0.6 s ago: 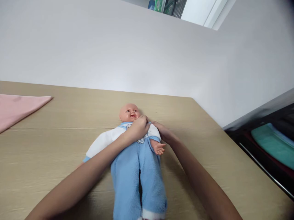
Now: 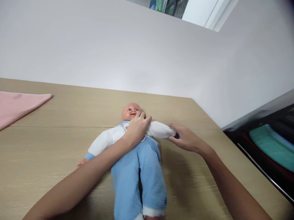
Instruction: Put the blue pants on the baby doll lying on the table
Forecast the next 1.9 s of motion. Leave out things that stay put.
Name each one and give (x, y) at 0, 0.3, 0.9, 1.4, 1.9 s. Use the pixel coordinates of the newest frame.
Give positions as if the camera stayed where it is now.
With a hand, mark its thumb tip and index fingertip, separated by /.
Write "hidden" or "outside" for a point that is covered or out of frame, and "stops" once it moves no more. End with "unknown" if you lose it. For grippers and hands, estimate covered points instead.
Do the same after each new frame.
left hand: (144, 123)/(149, 122) (142, 123)/(147, 122) (154, 124)/(157, 123) (187, 203)/(188, 200) (100, 218)/(104, 206)
right hand: (167, 136)/(164, 130) (164, 141)/(165, 132) (163, 143)/(162, 133) (163, 149)/(166, 134) (177, 163)/(180, 151)

